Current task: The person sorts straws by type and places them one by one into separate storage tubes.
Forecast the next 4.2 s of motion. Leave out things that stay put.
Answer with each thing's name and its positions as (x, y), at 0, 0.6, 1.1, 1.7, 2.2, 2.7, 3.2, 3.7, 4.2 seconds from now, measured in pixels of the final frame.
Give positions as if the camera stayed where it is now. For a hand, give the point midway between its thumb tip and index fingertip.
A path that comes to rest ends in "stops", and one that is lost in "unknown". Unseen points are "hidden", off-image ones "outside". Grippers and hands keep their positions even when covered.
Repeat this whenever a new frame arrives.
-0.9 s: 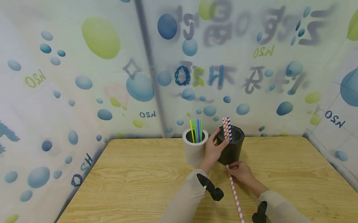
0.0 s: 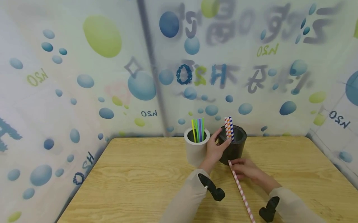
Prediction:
pink and white striped straw: (241, 190) (242, 181) (247, 168) (248, 135) (247, 112) (242, 118) (241, 128) (238, 133) (236, 135)
right hand: (228, 166) (231, 154) (239, 141) (243, 113) (245, 89) (241, 96) (240, 109) (235, 116) (234, 119)

